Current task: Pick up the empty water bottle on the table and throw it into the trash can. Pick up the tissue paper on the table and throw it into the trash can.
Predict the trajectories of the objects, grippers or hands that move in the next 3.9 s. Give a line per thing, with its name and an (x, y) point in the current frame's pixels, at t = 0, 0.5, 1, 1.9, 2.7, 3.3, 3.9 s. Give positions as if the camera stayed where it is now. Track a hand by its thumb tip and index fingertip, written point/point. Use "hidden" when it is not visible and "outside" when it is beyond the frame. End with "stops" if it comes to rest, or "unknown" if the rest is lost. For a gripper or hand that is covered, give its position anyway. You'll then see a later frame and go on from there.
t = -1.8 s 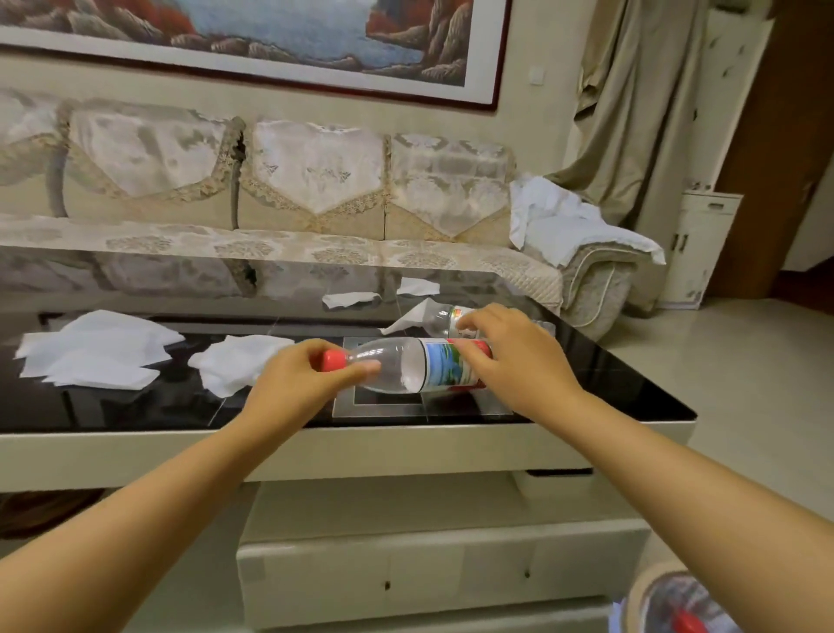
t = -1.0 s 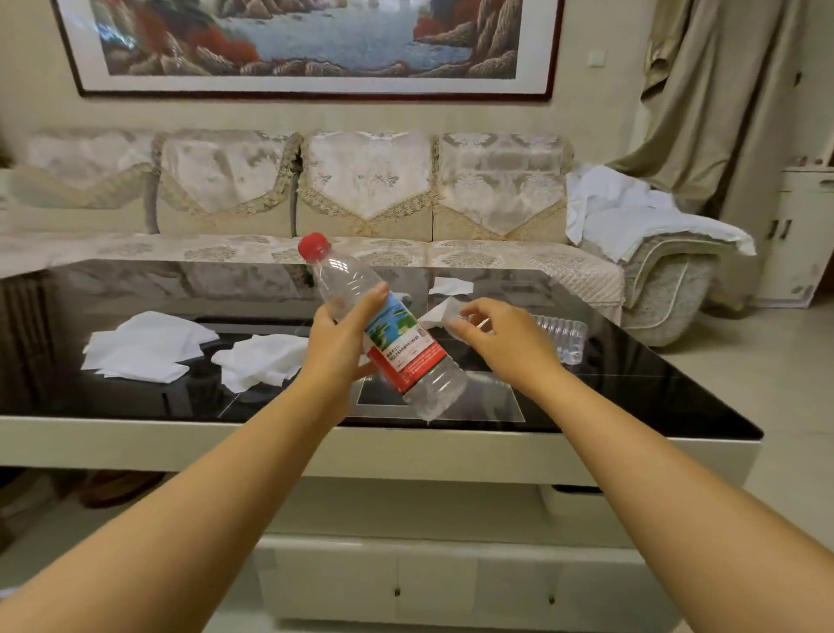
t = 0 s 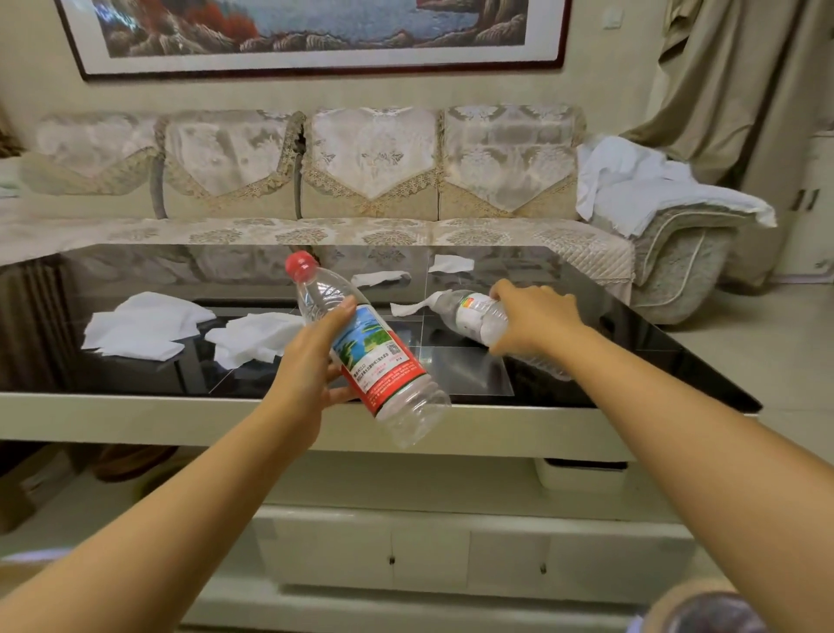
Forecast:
red-capped clear water bottle: (369, 352) (470, 423) (721, 630) outside outside hidden hidden
white-capped clear water bottle: (495, 326) (577, 392) outside outside outside hidden hidden
left hand: (355, 304)/(357, 318) (485, 399)/(465, 347) (745, 629)/(677, 489) outside/(754, 609) outside (536, 546)/(538, 501) (391, 371)/(391, 356)
right hand: (491, 350)/(497, 298) (544, 421)/(575, 348) outside outside outside (667, 616)/(638, 559) (421, 395)/(416, 366)

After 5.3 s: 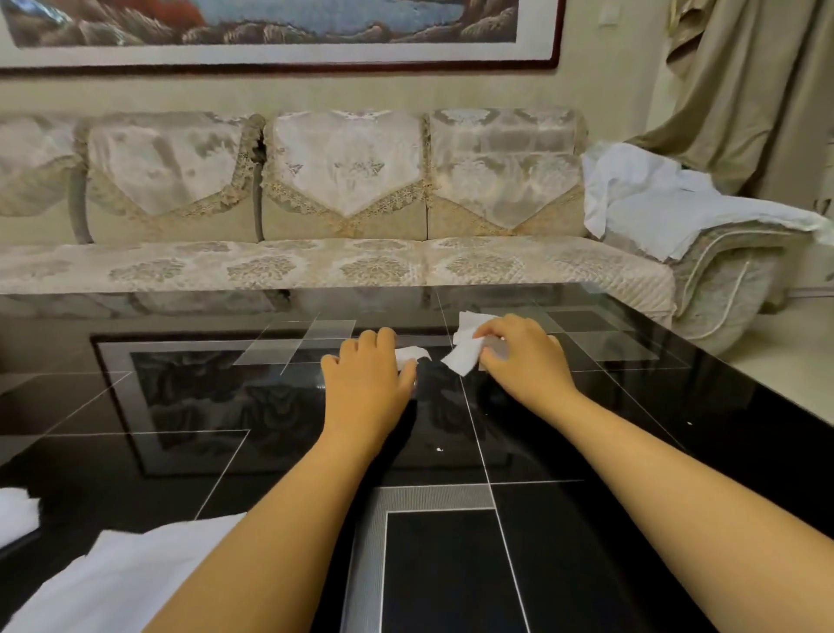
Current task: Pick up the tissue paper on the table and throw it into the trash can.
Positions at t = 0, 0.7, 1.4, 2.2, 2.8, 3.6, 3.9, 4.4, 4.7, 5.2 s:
small narrow white tissue: (407, 355) (406, 356) (387, 419) hidden hidden hidden hidden hidden hidden hidden
small white tissue: (477, 324) (464, 332) (441, 387) hidden hidden hidden hidden hidden hidden hidden
creased white tissue: (463, 355) (446, 340) (418, 409) hidden hidden hidden hidden hidden hidden hidden
large flat white tissue: (16, 516) (16, 516) (16, 516) (16, 516) (16, 516) outside outside outside outside hidden
large crumpled white tissue: (111, 581) (111, 581) (111, 581) (111, 581) (111, 581) outside (105, 603) (100, 617) (107, 628) outside
left hand: (409, 353)/(391, 339) (400, 347)/(382, 356) (392, 427)/(367, 433) unknown
right hand: (486, 345)/(476, 335) (474, 341)/(463, 313) (435, 418)/(427, 390) unknown

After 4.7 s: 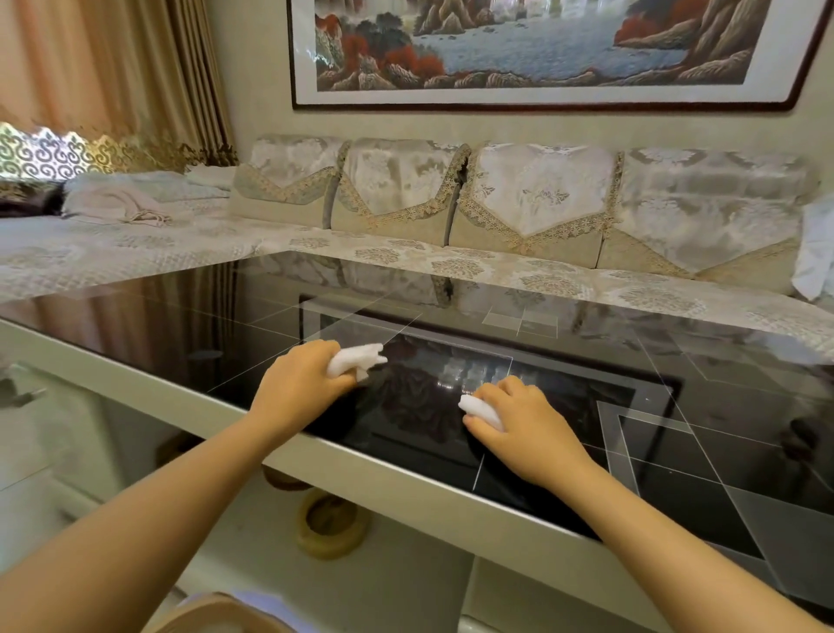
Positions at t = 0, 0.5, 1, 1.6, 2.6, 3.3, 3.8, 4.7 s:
large flat white tissue: (356, 360) (247, 455) outside outside outside outside outside hidden
large crumpled white tissue: (481, 411) (410, 457) outside outside outside outside outside hidden
rounded triangular trash can with tan rim: (222, 616) (222, 616) (222, 616) (222, 616) outside outside outside hidden
left hand: (356, 368)/(342, 368) (250, 455)/(258, 455) outside outside outside/(201, 603) outside outside unknown
right hand: (467, 414)/(471, 400) (389, 474)/(374, 450) outside outside outside outside outside unknown

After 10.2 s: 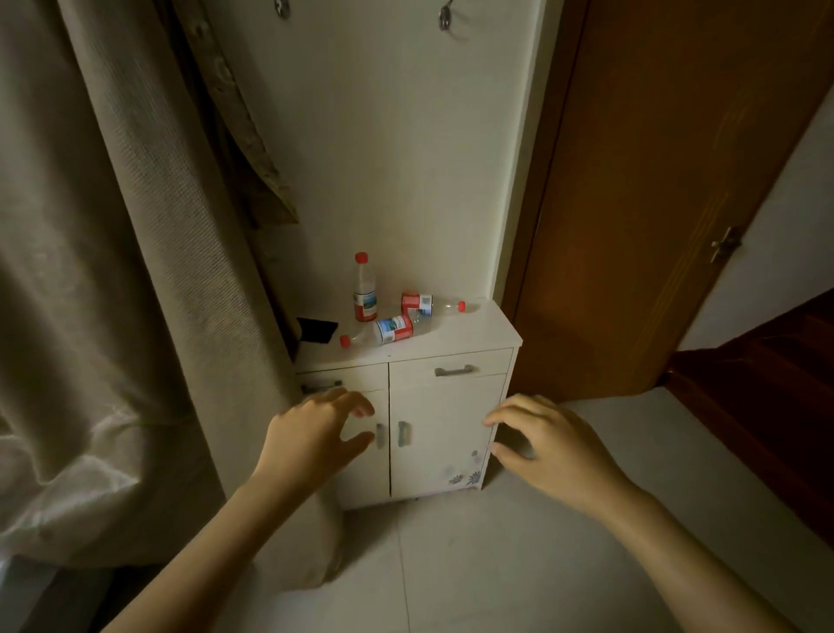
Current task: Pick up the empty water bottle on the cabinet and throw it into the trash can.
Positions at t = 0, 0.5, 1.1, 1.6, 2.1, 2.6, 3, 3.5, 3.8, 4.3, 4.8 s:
red-capped clear water bottle: (386, 330) (386, 330) (386, 330) (392, 330) (399, 310) (394, 310) (388, 350) outside hidden hidden hidden
red-capped clear water bottle: (427, 304) (427, 304) (427, 304) (427, 301) (426, 304) (424, 293) (407, 337) (371, 575) outside hidden hidden
left hand: (376, 430)/(377, 405) (388, 360)/(385, 347) (376, 342)/(363, 320) (386, 349)/(369, 319) (395, 322)/(375, 310) (392, 293)/(370, 285) (371, 322)/(332, 322) outside unknown
right hand: (491, 445)/(483, 425) (464, 346)/(459, 337) (457, 316)/(452, 311) (460, 322)/(448, 304) (463, 322)/(448, 305) (432, 285)/(427, 269) (394, 313)/(375, 298) (382, 556)/(309, 539) outside unknown

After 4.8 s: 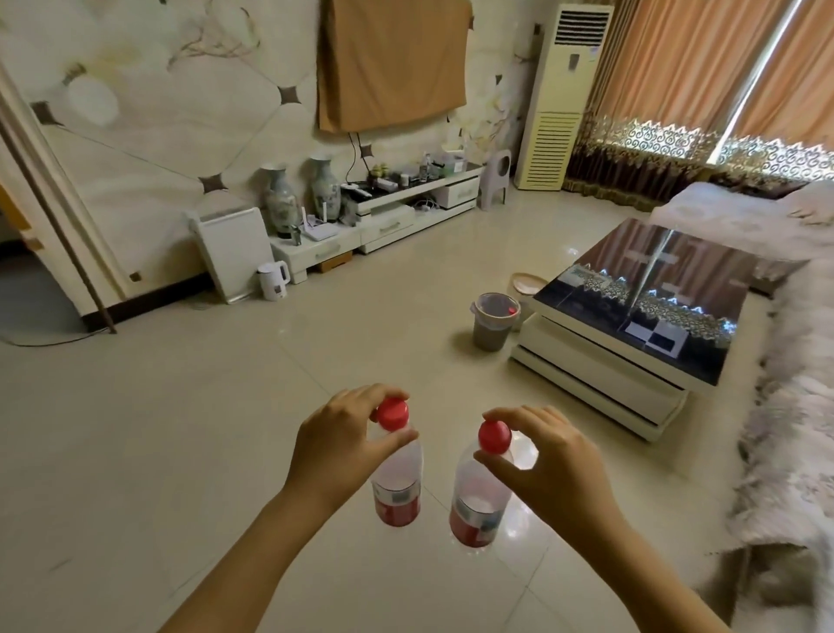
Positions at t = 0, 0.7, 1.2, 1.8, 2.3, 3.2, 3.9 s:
red-capped clear water bottle: (396, 472) (458, 255) (474, 224) (494, 219) (494, 251) (490, 305) (497, 309)
red-capped clear water bottle: (481, 491) (493, 266) (495, 226) (509, 219) (507, 247) (495, 291) (498, 294)
left hand: (418, 438)/(407, 398) (467, 249)/(466, 238) (477, 221)/(476, 213) (494, 218)/(494, 214) (491, 249)/(492, 246) (493, 302)/(492, 306) (495, 304)/(497, 306)
right hand: (475, 468)/(485, 424) (488, 265)/(494, 251) (494, 233)/(498, 222) (510, 223)/(512, 218) (510, 252)/(511, 250) (497, 296)/(496, 296) (501, 300)/(503, 299)

